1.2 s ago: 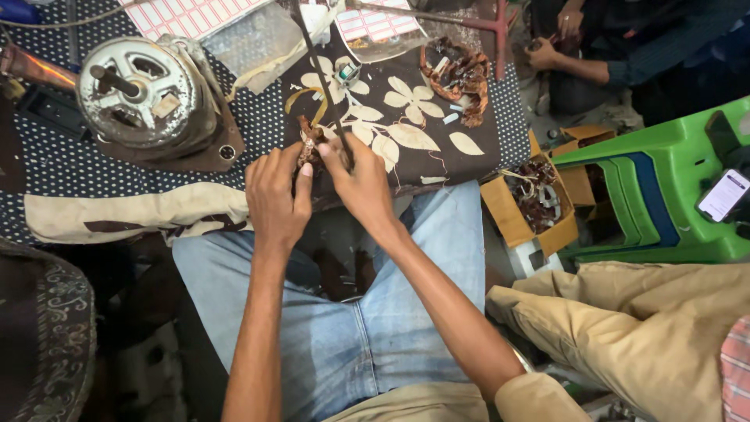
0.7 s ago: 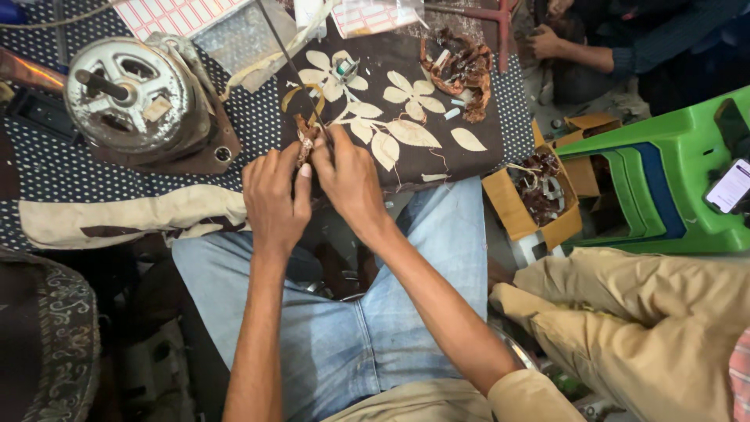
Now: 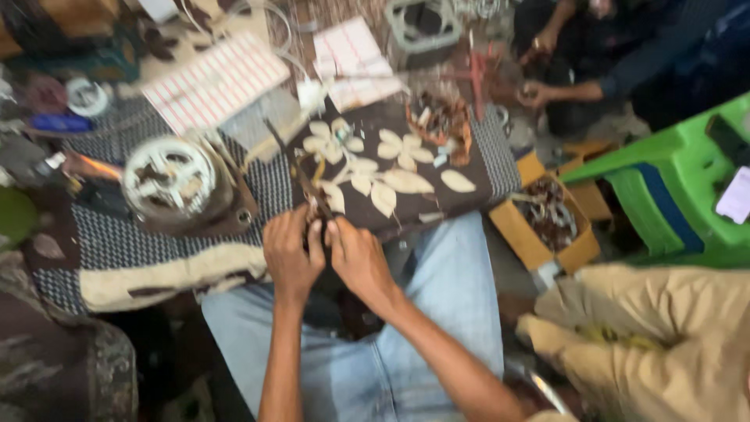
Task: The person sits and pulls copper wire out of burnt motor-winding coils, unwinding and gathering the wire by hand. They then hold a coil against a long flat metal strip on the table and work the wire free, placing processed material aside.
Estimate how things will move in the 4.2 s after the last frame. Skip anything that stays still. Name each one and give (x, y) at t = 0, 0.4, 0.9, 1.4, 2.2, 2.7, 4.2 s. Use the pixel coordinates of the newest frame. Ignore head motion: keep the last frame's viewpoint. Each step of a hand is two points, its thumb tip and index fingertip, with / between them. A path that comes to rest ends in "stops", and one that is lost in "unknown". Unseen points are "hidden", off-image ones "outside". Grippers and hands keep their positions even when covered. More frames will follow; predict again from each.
long flat metal strip (hacksaw blade): (295, 166) (303, 165) (298, 171) (296, 167) (298, 175) (315, 200) (298, 174)
right hand: (330, 222)/(332, 236) (334, 226)/(335, 240) (323, 225)/(334, 235) (323, 220)/(333, 231) (329, 228)/(339, 236) (335, 248)/(342, 251) (329, 228)/(338, 235)

